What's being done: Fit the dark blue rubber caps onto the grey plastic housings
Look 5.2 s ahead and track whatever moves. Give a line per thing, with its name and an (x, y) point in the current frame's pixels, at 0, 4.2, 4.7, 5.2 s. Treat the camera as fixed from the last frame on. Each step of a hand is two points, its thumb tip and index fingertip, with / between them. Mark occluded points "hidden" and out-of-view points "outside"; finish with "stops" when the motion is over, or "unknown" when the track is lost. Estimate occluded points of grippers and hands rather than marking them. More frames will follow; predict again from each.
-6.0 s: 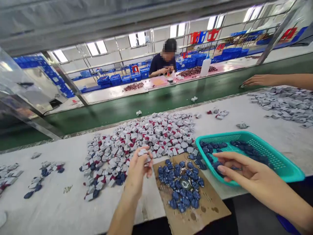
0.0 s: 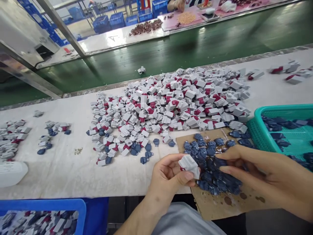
grey plastic housing: (141, 70) (178, 159) (193, 177) (197, 184)
dark blue rubber cap: hidden hidden (218, 175) (213, 187)
left hand: (196, 172)/(187, 158) (194, 168)/(181, 156) (219, 194)/(198, 172) (216, 194)/(207, 183)

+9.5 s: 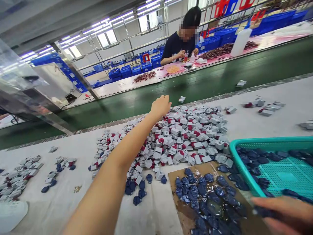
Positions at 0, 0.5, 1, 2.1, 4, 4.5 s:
grey plastic housing: (182, 99) (186, 99) (191, 98) (175, 202) outside (187, 233)
dark blue rubber cap: hidden hidden outside (212, 204) hidden outside
left hand: (170, 103)/(168, 99) (185, 103)/(182, 101) (188, 101)/(191, 97) (184, 214)/(177, 195) outside outside

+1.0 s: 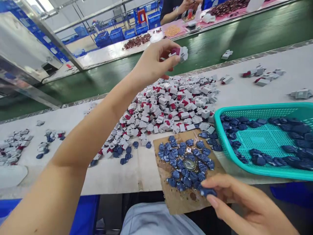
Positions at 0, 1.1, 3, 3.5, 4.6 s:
grey plastic housing: (180, 54) (154, 160) (165, 188) (159, 180) (168, 167)
dark blue rubber cap: (209, 192) (186, 160) hidden (163, 182) (171, 175)
left hand: (176, 59)/(181, 55) (158, 167)/(157, 155) (168, 191)/(165, 183) (165, 189)/(159, 182) (166, 150)/(171, 168)
right hand: (207, 194)/(203, 188) (190, 164)/(197, 175) unknown

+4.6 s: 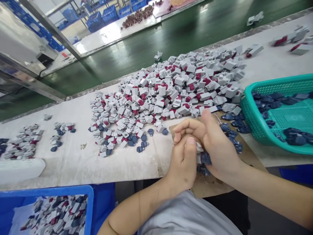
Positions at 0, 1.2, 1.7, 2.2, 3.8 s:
grey plastic housing: (199, 150) (67, 108) hidden hidden hidden
grey plastic housing: (158, 56) (158, 56) (130, 60) (112, 42) (183, 149)
dark blue rubber cap: hidden hidden hidden (257, 134) (211, 145)
left hand: (193, 133)/(198, 152) (100, 84)/(96, 79) (134, 66)/(130, 64) (117, 52)/(110, 58) (186, 153)/(175, 145)

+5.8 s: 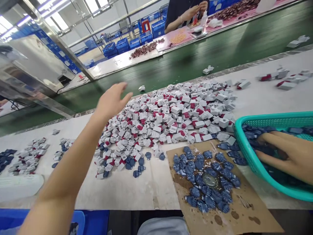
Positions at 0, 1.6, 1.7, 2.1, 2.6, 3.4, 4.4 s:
grey plastic housing: (142, 88) (174, 142) (177, 145) (183, 159) (165, 163) (172, 173) (182, 186)
dark blue rubber cap: hidden hidden hidden (209, 177) (202, 181) (208, 177) (194, 190)
left hand: (131, 97)/(126, 87) (187, 147)/(180, 140) (187, 149)/(181, 142) (192, 173)/(187, 166) (173, 171)/(172, 167) (179, 185)/(178, 182) (191, 199)/(188, 191)

